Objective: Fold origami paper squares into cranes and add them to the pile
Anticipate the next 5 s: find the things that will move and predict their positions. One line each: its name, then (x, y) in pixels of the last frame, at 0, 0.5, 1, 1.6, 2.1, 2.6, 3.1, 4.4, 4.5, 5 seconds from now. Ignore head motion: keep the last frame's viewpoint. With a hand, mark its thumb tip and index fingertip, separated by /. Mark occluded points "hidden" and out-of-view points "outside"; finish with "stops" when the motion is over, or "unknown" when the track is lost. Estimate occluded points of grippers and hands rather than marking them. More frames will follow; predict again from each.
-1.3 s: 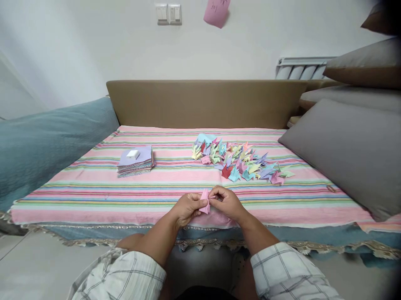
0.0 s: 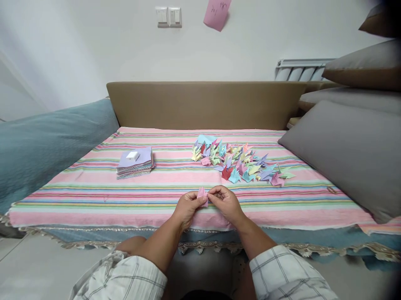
pink paper crane: (202, 197) (199, 193) (199, 194) (205, 189) (208, 187) (205, 192) (206, 194) stops
left hand: (208, 198)/(205, 197) (203, 192)/(204, 188) (204, 194)/(205, 189) (205, 195)/(202, 196) (207, 194)/(200, 197) (203, 192)/(205, 192) (204, 194)/(204, 203) (204, 192)/(203, 193) (205, 192)/(202, 196) (206, 190)/(207, 199)
right hand: (208, 196)/(210, 194) (203, 200)/(205, 195) (200, 201)/(201, 205) (205, 196)/(205, 194) (208, 192)/(207, 191) (210, 193)/(206, 192) (211, 191)/(210, 195) (210, 190)/(206, 192) (210, 190)/(207, 193) (208, 190)/(206, 198)

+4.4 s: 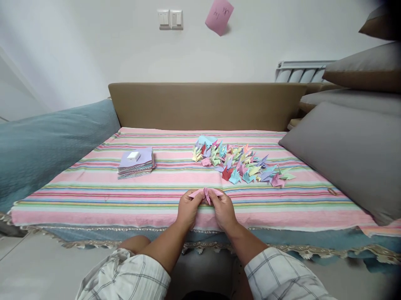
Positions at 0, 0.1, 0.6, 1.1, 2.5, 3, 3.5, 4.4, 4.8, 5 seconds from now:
right hand: (211, 191)/(207, 193) (211, 190)/(207, 193) (208, 191)/(207, 198) (209, 189)/(207, 196) (208, 188)/(208, 195) (206, 195)/(207, 190) (213, 190)/(207, 190) (223, 184)/(210, 184) (227, 181)/(211, 183) (229, 180)/(212, 182)

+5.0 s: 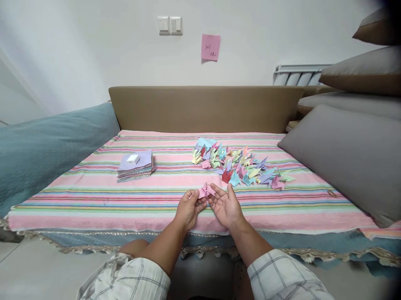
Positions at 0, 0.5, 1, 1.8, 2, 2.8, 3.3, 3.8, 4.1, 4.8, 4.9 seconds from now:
left hand: (201, 190)/(198, 195) (202, 191)/(198, 195) (209, 198)/(206, 200) (210, 200)/(203, 192) (209, 200)/(203, 192) (208, 200)/(201, 193) (208, 198)/(204, 190) (205, 194)/(201, 191) (205, 194)/(201, 191) (202, 191)/(201, 191) (202, 192)/(198, 191)
right hand: (229, 183)/(212, 185) (215, 190)/(211, 185) (217, 187)/(215, 190) (211, 193)/(207, 189) (210, 196)/(206, 189) (206, 203)/(204, 190) (207, 200)/(205, 194) (212, 192)/(211, 189) (211, 193)/(211, 191) (212, 191)/(211, 192) (214, 190)/(213, 190)

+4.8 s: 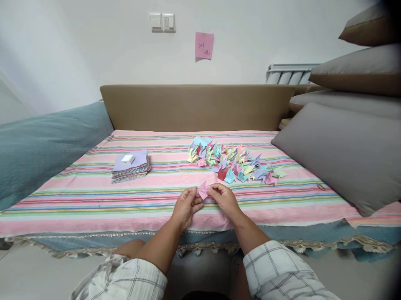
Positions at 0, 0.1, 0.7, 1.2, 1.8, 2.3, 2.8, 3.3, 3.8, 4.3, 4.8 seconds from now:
pink paper crane: (203, 191) (205, 189) (207, 178) (209, 169) (213, 169) stops
left hand: (198, 190)/(196, 189) (198, 190)/(194, 189) (196, 191)/(193, 191) (193, 189)/(191, 189) (194, 189)/(192, 189) (142, 166)/(140, 163) (138, 172)/(138, 165) (135, 169)/(134, 164) (133, 164)/(131, 166) (131, 160)/(127, 166) (136, 165)/(136, 165)
right hand: (208, 189)/(207, 190) (210, 187)/(208, 188) (210, 178)/(210, 178) (212, 169)/(208, 171) (213, 173)/(213, 171) (208, 192)/(206, 192) stops

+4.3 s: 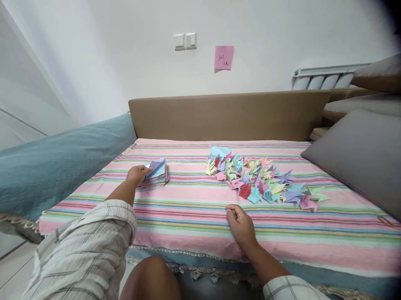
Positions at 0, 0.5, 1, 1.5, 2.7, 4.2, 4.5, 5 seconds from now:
lavender paper square: (156, 166) (158, 166) (155, 153) (164, 166) (218, 218) (215, 211) stops
left hand: (153, 169)/(148, 174) (156, 173)/(156, 173) (148, 154)/(148, 156) (155, 163)/(154, 164) (209, 231)/(212, 213) (196, 215)/(192, 220) stops
right hand: (229, 211)/(226, 210) (229, 210)/(226, 210) (229, 210)/(226, 209) (229, 211)/(226, 209) (234, 224)/(224, 215) (236, 214)/(239, 220) stops

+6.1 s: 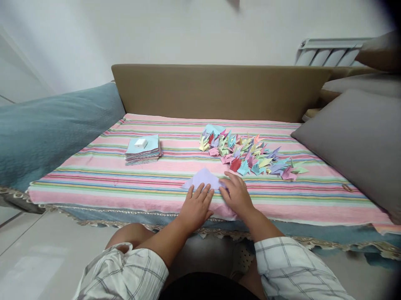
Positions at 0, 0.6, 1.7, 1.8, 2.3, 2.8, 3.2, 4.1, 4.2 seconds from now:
right hand: (221, 187)/(218, 181) (224, 198)/(221, 188) (207, 197)/(206, 185) (206, 197)/(205, 185) (207, 197)/(205, 186) (207, 198)/(205, 186) (207, 197)/(205, 186) (210, 197)/(207, 187) (217, 192)/(214, 188)

